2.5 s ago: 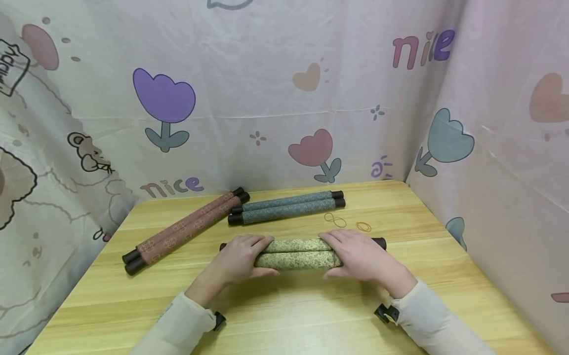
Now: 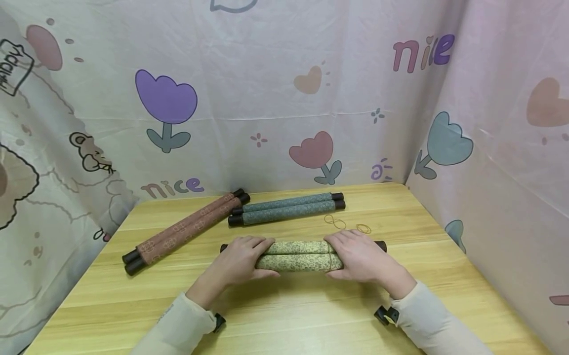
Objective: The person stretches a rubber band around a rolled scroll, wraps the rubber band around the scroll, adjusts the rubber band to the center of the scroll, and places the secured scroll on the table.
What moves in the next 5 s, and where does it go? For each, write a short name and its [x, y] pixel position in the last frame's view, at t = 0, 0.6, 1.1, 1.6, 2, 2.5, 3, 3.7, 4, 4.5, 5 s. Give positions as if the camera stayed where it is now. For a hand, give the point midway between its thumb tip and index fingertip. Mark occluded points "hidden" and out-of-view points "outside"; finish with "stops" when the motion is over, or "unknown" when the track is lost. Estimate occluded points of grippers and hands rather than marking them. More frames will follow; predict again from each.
left hand: [271, 259] [273, 261] [274, 261] [275, 260] [275, 260] [275, 261] [277, 263] [275, 260] [275, 260] [277, 261] [281, 265]
right hand: [320, 258] [316, 261] [314, 262] [320, 258] [326, 257] [320, 260] [311, 264] [317, 259] [317, 257] [315, 258] [310, 264]

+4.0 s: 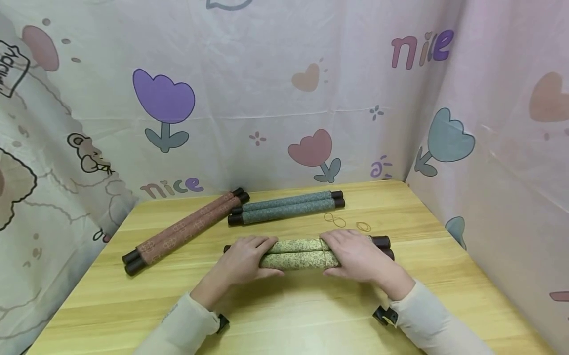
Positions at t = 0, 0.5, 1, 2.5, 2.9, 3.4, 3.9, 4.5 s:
thin tan rubber band: [323, 253] [325, 255] [325, 260] [320, 256] [318, 258] [313, 256] [313, 260] [307, 254]
right hand: [317, 255] [315, 257] [310, 262] [310, 258] [300, 260] [306, 259] [298, 263] [308, 257]

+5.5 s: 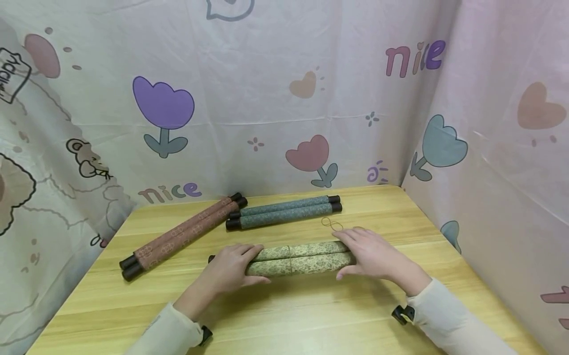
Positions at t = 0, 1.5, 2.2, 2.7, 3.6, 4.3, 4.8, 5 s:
yellow-green patterned scroll: [292, 260] [289, 255] [284, 242] [281, 239] stops
thin tan rubber band: [290, 260] [283, 255] [278, 242] stops
left hand: [261, 266] [252, 262] [249, 247] stops
right hand: [330, 256] [328, 250] [318, 237] [314, 236] [313, 237] [335, 233] [333, 219] [330, 218]

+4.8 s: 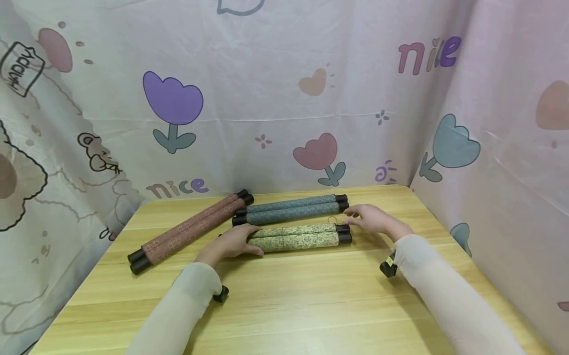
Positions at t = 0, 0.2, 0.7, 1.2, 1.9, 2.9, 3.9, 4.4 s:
thin tan rubber band: [335, 221] [335, 221] [335, 220] [337, 219] [348, 213] [337, 221] [316, 231] [312, 231]
left hand: [257, 242] [257, 242] [257, 242] [257, 243] [256, 242] [275, 232] [303, 234] [306, 237]
right hand: [340, 218] [337, 217] [333, 223] [339, 222] [350, 215] [333, 221] [311, 233] [309, 236]

